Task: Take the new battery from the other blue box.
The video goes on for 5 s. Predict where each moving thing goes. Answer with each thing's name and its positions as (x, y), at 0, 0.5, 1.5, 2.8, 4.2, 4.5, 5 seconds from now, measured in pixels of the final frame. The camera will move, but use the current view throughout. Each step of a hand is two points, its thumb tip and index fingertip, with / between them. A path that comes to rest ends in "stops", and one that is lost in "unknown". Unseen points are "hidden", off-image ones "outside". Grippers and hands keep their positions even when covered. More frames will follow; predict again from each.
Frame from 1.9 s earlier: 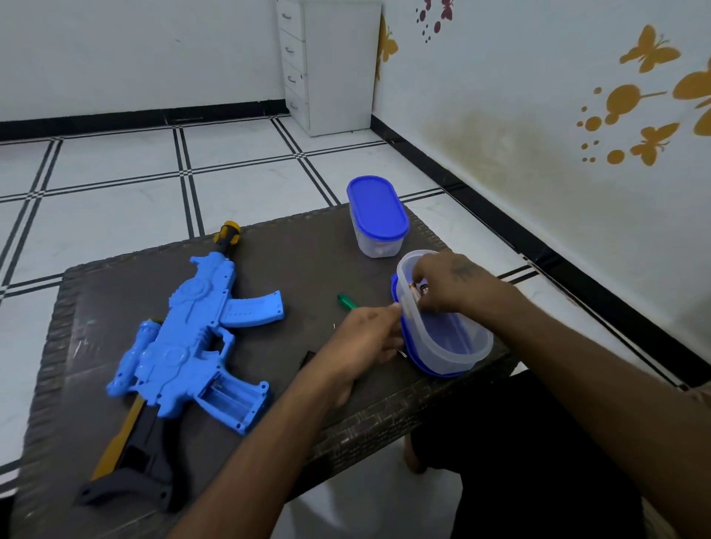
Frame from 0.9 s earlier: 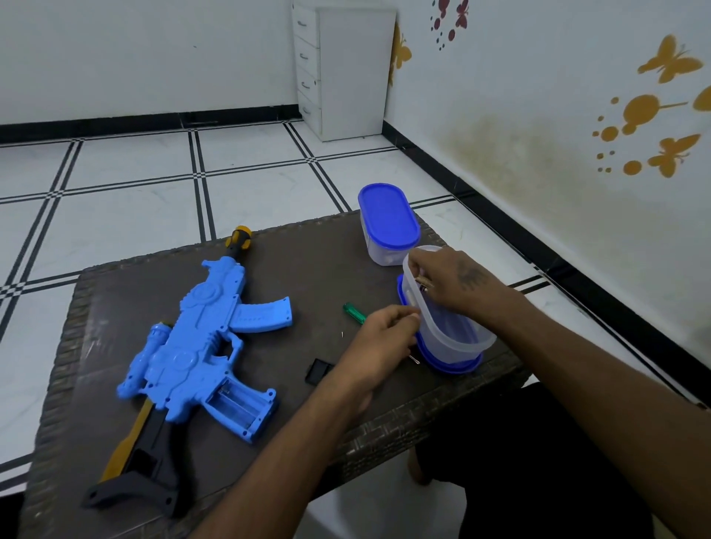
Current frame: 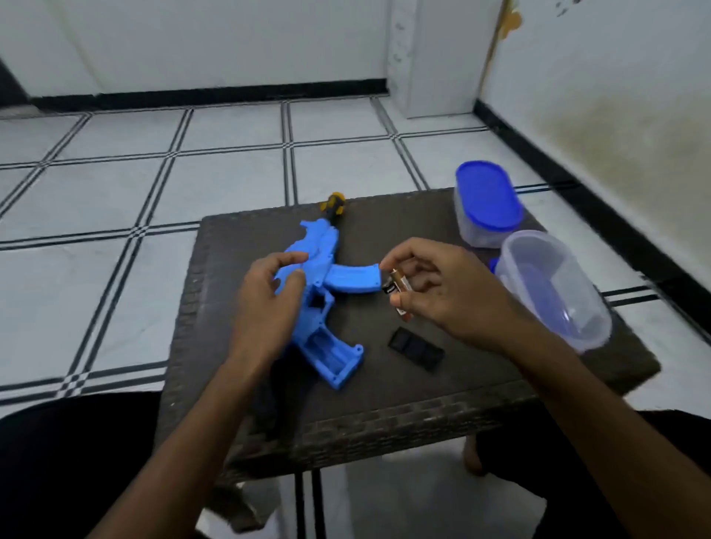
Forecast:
copper and white AA battery: (396, 293) (342, 332) (324, 345) (324, 356) (311, 359) stops
copper and white AA battery: (401, 282) (361, 311) hidden (370, 335) (341, 338) (340, 339) (351, 347)
left hand: (297, 278)/(307, 263) (287, 323)/(281, 302) stops
right hand: (394, 300)/(382, 270) (346, 327)/(343, 306) (318, 355)/(309, 334) (340, 372)/(340, 341) (326, 336)/(317, 317) (325, 340)/(328, 321) (325, 338)/(328, 317)

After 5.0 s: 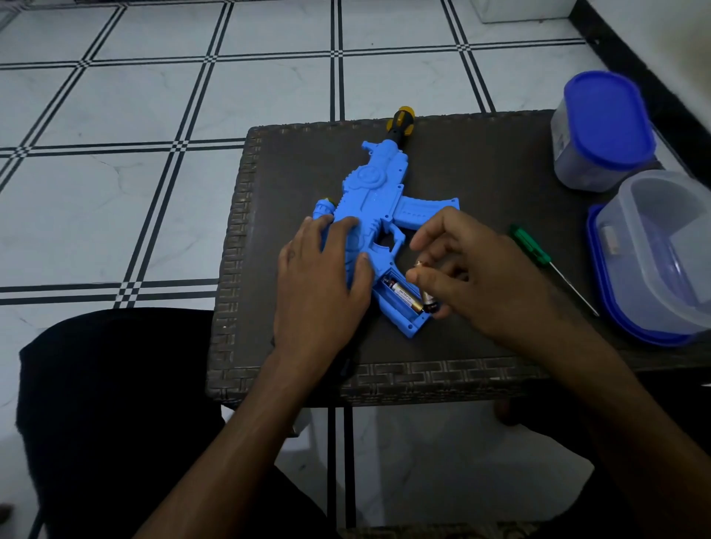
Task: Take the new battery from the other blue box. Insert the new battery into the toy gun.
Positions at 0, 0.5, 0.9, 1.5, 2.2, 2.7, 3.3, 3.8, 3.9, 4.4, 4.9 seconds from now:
copper and white AA battery: (425, 286) (393, 296) (402, 293) (407, 292) (414, 291) stops
copper and white AA battery: (610, 240) (610, 240) (610, 240) (610, 240) (610, 240) hidden hidden (632, 222) (640, 211) (431, 278) (421, 282)
left hand: (362, 254)/(351, 224) (362, 255)/(351, 223) (361, 255)/(351, 223) (350, 248)/(351, 222) (348, 259)/(351, 223) (369, 260)/(362, 222) stops
right hand: (408, 273)/(415, 250) (399, 303)/(382, 294) (412, 305)/(384, 272) (378, 280)/(380, 241) (431, 259)/(425, 231) (655, 231)/(622, 210) (619, 272)/(625, 222) (623, 241)/(635, 213) (628, 225)/(649, 192) (439, 304)/(424, 257) (423, 303)/(409, 264)

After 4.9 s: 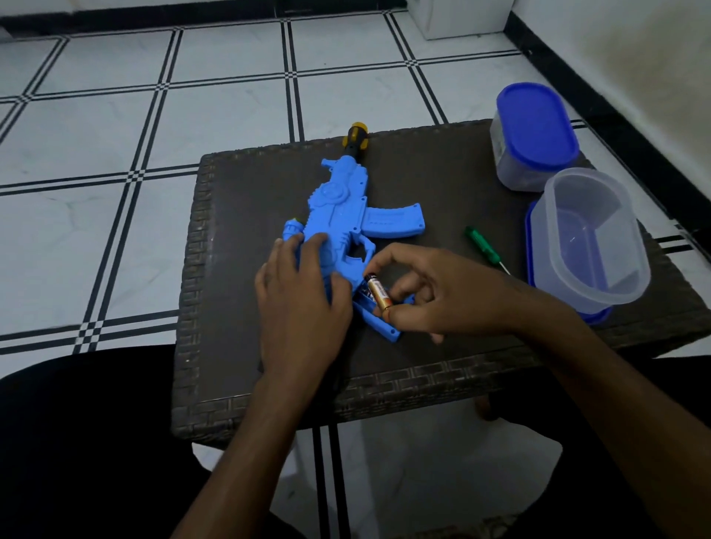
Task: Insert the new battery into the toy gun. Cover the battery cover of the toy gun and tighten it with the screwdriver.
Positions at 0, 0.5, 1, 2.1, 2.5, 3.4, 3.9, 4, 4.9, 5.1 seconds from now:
copper and white AA battery: (379, 293) (377, 306) (372, 321) (377, 303) (371, 297) (372, 305) (377, 312) (378, 313) (368, 307) (368, 307)
right hand: (383, 313)/(366, 277) (382, 325)/(364, 288) (366, 337)/(369, 298) (378, 317)/(363, 291) (372, 295)/(368, 302) (372, 289)/(353, 290) (384, 300)/(353, 303) (387, 300)/(356, 303) (443, 314)/(441, 286) (452, 297)/(436, 289)

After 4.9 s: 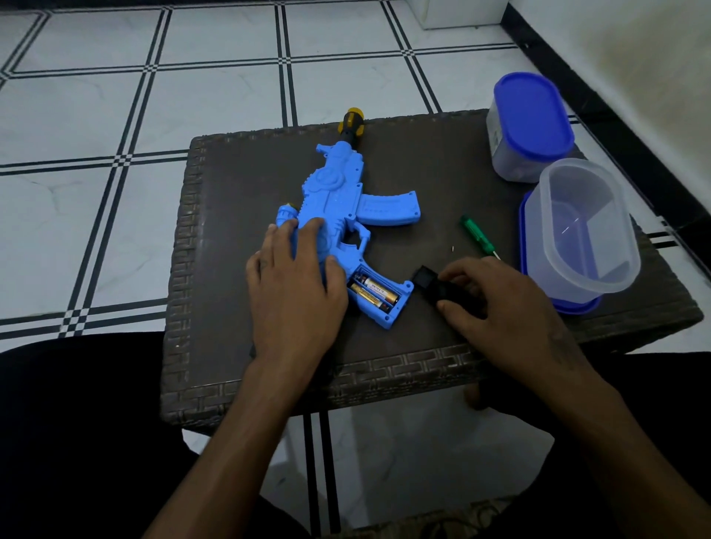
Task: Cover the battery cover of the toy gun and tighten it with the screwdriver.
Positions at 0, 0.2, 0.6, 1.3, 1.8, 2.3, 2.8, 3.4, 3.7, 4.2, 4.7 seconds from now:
black battery cover: (442, 289) (435, 288) (408, 304) (416, 296) (409, 299) (389, 297) (387, 296) (382, 294) (383, 295) (378, 289) (379, 289)
right hand: (437, 302)/(435, 274) (447, 284)/(431, 276) (426, 304)/(418, 292) (438, 319)/(431, 287) (426, 323)/(429, 295) (402, 329)/(400, 301) (401, 326)/(395, 298) (415, 317)/(389, 298) (416, 320)/(381, 292) (400, 313)/(373, 281) (398, 314)/(380, 282)

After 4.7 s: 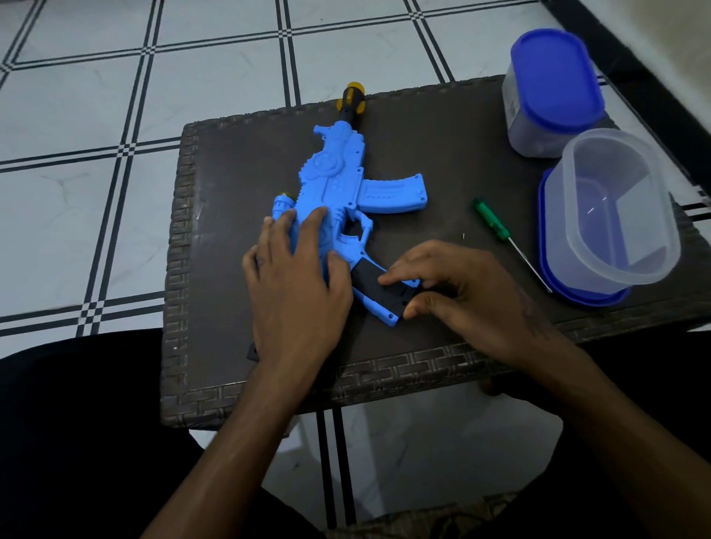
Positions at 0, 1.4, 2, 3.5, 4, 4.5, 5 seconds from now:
right hand: (403, 311)/(382, 277) (431, 304)/(377, 286) (413, 305)/(376, 276) (401, 312)/(390, 271) (396, 313)/(394, 280) (395, 320)/(394, 280) (404, 313)/(394, 293)

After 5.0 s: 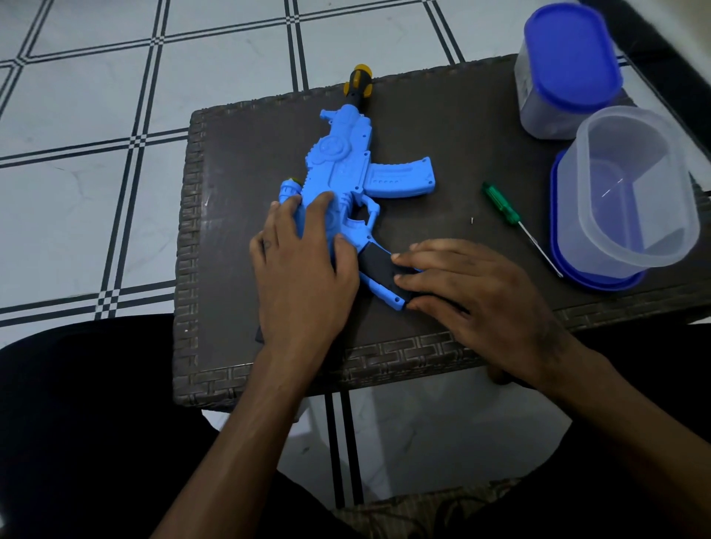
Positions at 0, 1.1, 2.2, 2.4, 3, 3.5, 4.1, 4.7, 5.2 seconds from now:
right hand: (411, 298)/(401, 278) (435, 285)/(382, 274) (413, 284)/(394, 272) (416, 282)/(395, 270) (405, 287)/(395, 269) (409, 292)/(396, 272) (420, 287)/(406, 240) (407, 293)/(403, 247) (404, 293)/(403, 253)

